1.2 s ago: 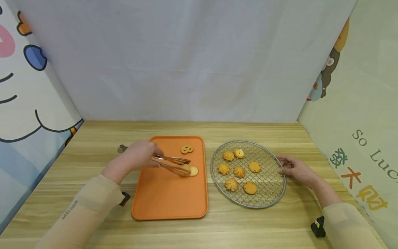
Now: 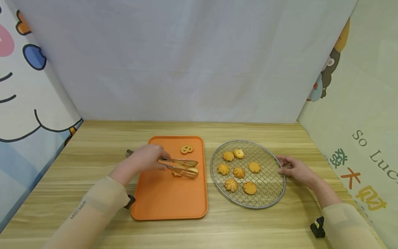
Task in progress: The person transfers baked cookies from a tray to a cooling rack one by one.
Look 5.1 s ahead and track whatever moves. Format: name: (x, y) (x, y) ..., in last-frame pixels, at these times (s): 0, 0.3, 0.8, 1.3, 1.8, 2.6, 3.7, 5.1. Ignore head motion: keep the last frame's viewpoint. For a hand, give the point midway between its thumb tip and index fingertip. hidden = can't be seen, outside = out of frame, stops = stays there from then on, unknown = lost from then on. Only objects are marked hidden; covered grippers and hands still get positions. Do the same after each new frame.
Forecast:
metal tongs: (165, 162) (165, 163) (166, 161) (172, 154) (187, 147) (216, 145) (240, 166) (227, 158)
pale smooth oval cookie: (193, 172) (193, 172) (195, 168) (204, 158) (220, 150) (247, 148) (265, 176) (267, 182)
left hand: (169, 162) (168, 163) (169, 161) (176, 154) (190, 149) (216, 144) (238, 166) (227, 156)

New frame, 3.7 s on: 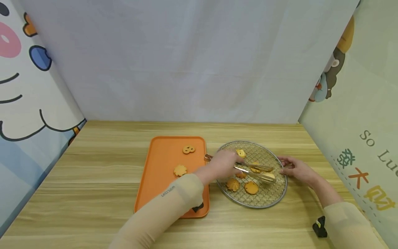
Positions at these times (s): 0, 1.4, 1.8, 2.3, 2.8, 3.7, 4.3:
metal tongs: (241, 167) (228, 157) (209, 148) (177, 140) (150, 133) (126, 155) (126, 165)
left hand: (239, 166) (228, 156) (212, 147) (183, 139) (153, 135) (129, 153) (131, 163)
right hand: (271, 161) (273, 161) (274, 161) (274, 160) (283, 154) (278, 162) (276, 164)

